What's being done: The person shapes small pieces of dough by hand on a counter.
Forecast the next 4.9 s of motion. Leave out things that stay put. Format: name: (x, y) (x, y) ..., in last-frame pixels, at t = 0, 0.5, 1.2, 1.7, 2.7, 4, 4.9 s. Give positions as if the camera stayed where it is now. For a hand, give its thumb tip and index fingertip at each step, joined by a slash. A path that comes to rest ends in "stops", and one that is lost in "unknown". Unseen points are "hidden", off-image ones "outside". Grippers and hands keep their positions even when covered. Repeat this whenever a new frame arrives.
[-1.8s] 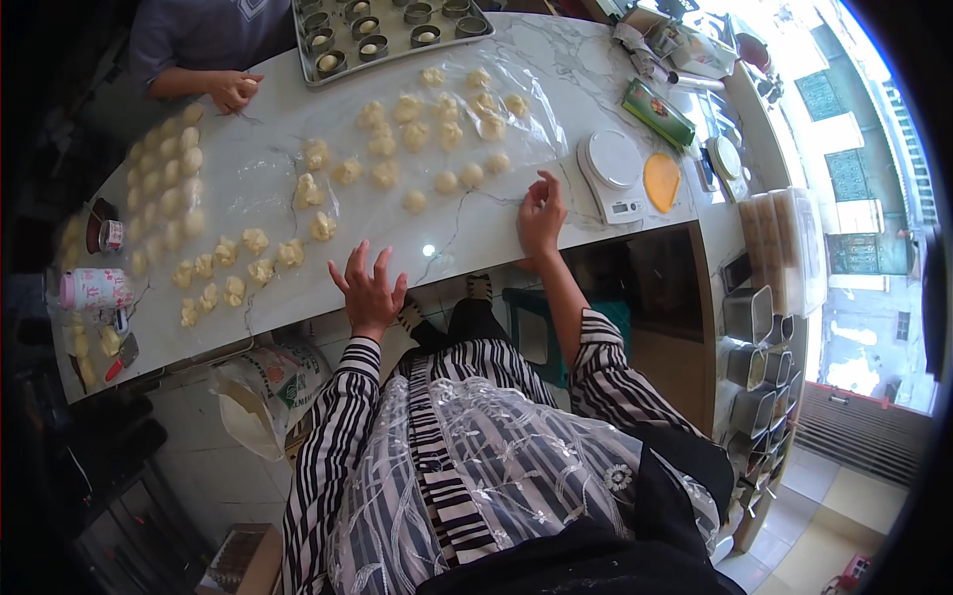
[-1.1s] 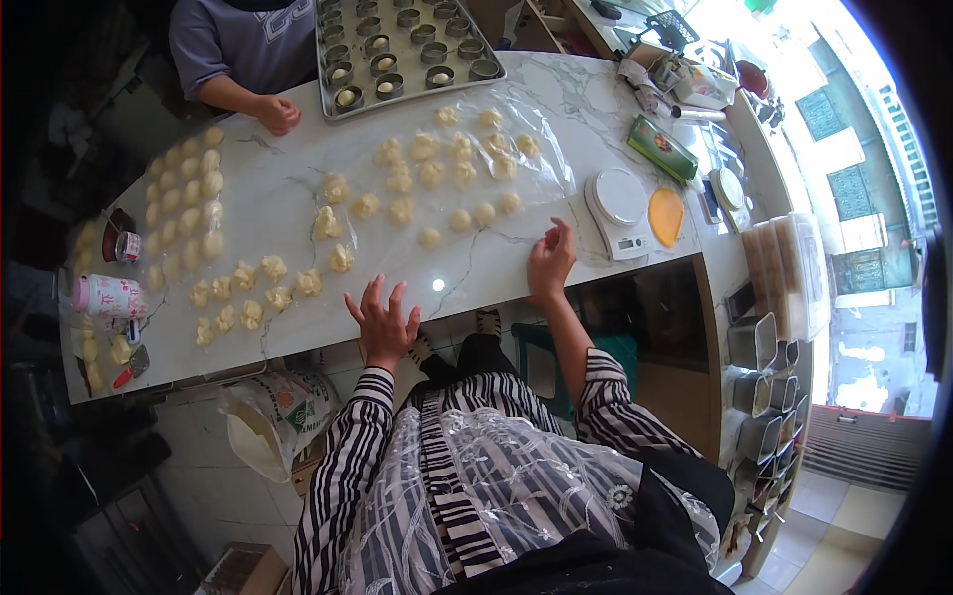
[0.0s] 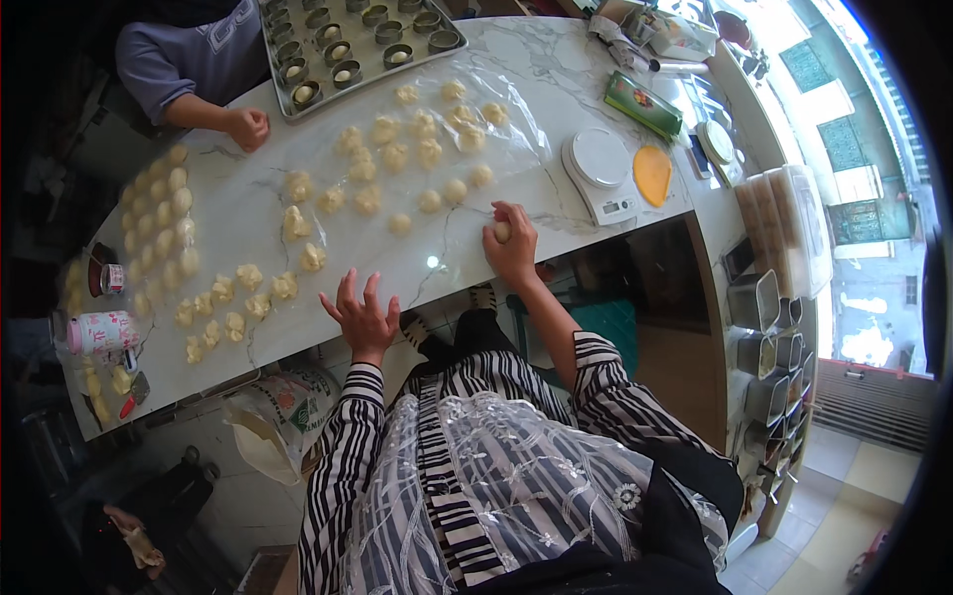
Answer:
smooth round dough ball: (502, 232) (503, 230) (512, 206) (511, 188) (495, 165) stops
left hand: (395, 292)/(373, 270) (412, 273)/(390, 246) (426, 208)/(426, 198) (407, 170)/(401, 171) (425, 172)/(415, 161) (684, 336)/(749, 279) (466, 447)/(470, 455)
right hand: (488, 225)/(494, 202) (506, 243)/(490, 213) (507, 213)/(497, 199) (507, 193)/(495, 182) (508, 174)/(500, 134) (499, 235)/(484, 223) (582, 354)/(573, 349)

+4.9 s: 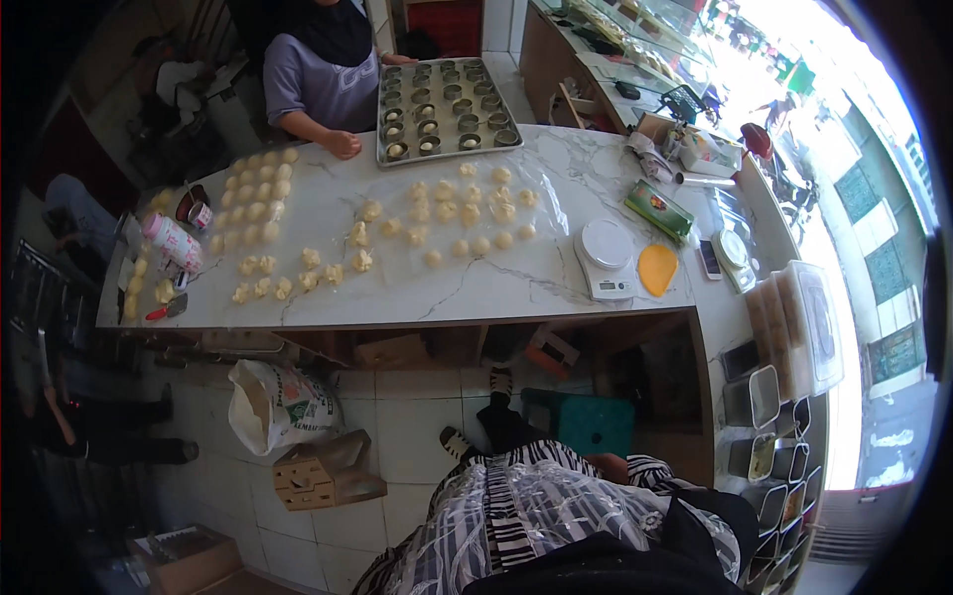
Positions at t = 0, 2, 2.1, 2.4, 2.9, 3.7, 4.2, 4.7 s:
small pale dough piece: hidden (434, 263) (446, 265) (516, 297) hidden hidden (499, 298) (532, 303)
left hand: (437, 501)/(437, 512) (411, 242)/(411, 237) (409, 245)/(409, 241) (426, 297)/(426, 278) (435, 303)/(425, 286) stops
right hand: (575, 446)/(570, 443) (437, 262)/(440, 249) (445, 266)/(450, 249) (504, 300)/(516, 286) (517, 293)/(515, 285) (525, 277)/(524, 267) (503, 292)/(502, 282) (521, 294)/(519, 281)

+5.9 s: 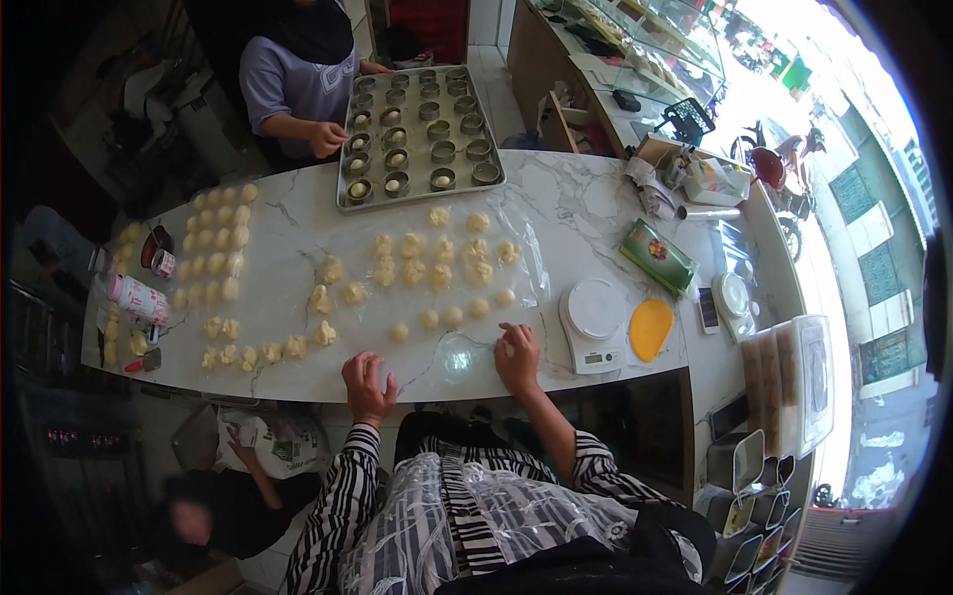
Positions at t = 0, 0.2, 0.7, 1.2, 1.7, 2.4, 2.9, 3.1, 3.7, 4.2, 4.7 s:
small pale dough piece: (509, 348) (481, 380) (507, 364) (495, 362) (482, 359) (503, 375) (501, 364) (500, 360) (504, 363) (508, 366) hidden
right hand: (496, 345)/(495, 336) (479, 364)/(476, 355) (499, 350)/(495, 341) (498, 336)/(493, 322) (484, 349)/(480, 327) (499, 371)/(489, 351) (489, 353)/(500, 344) (485, 352)/(497, 328) (487, 348)/(484, 336) (498, 354)/(498, 347) (496, 340)/(497, 331)

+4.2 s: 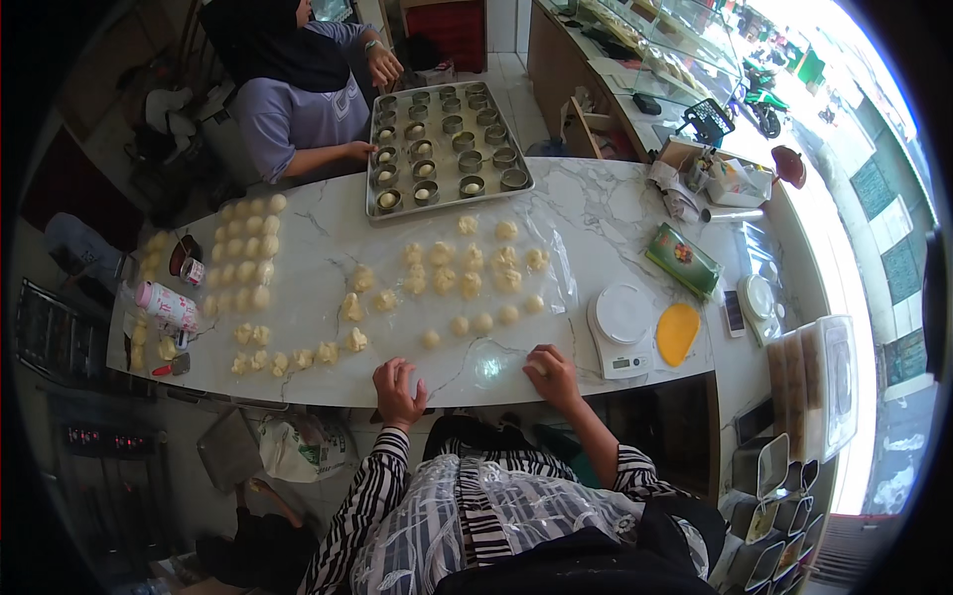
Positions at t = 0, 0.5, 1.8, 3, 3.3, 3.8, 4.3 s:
small pale dough piece: (538, 370) hidden hidden hidden (545, 353) (542, 359) (538, 365)
right hand: (528, 359)/(528, 352) (526, 344)/(527, 336) (517, 342)/(518, 332) (520, 340)/(519, 329) (535, 341)/(535, 330) (530, 335)/(530, 320) (534, 363)/(528, 353)

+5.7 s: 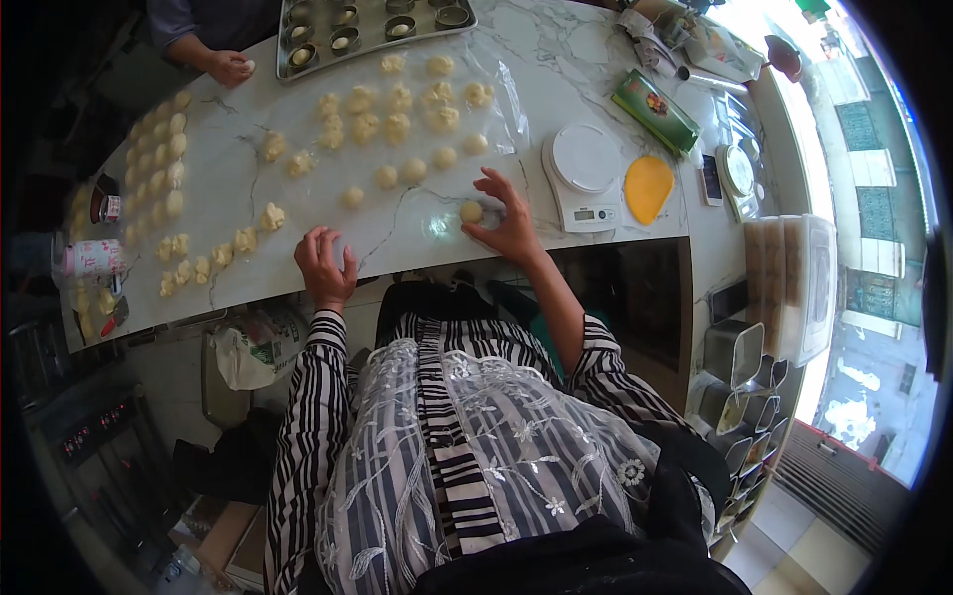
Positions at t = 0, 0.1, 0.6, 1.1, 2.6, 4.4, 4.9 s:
small pale dough piece: (471, 211) (468, 215) (467, 192) (472, 195) (485, 210) (490, 216) (479, 218)
right hand: (464, 219)/(480, 165) (452, 220)/(458, 170) (458, 183)/(456, 152) (461, 185)/(458, 157) (468, 208)/(471, 174) (476, 205)/(472, 176) (467, 204)/(468, 177)

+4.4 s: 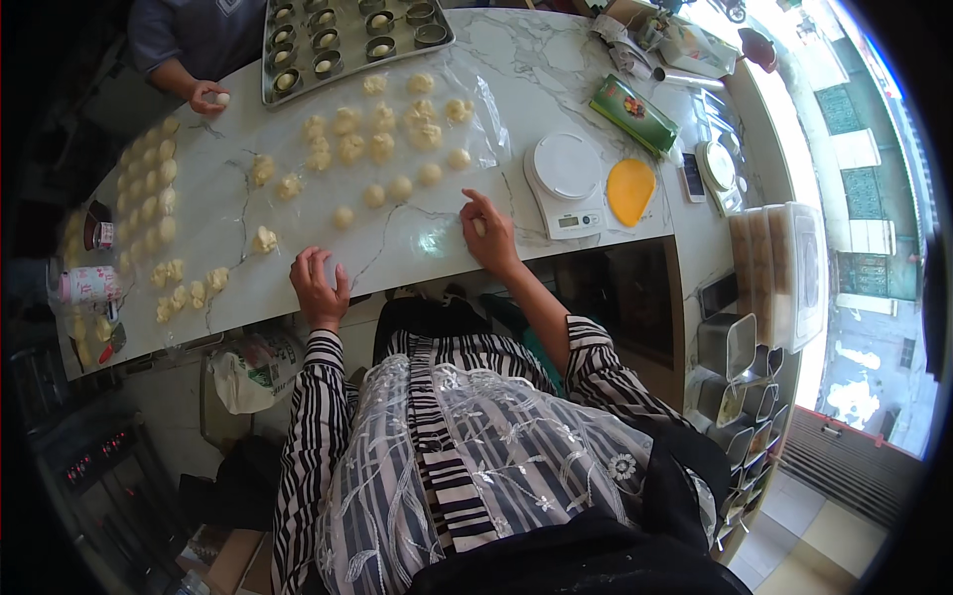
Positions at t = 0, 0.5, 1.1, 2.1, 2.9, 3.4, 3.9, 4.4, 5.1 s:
small pale dough piece: (478, 226) (467, 228) (468, 221) (480, 218) (447, 229) (481, 211) (459, 213) (458, 223) (454, 246)
right hand: (463, 217)/(458, 188) (455, 216)/(455, 189) (473, 238)/(476, 196) (474, 231)/(470, 199) (454, 226)/(451, 190) (473, 194)/(491, 169) (457, 198)/(465, 172) (452, 209)/(463, 181) (450, 247)/(447, 227)

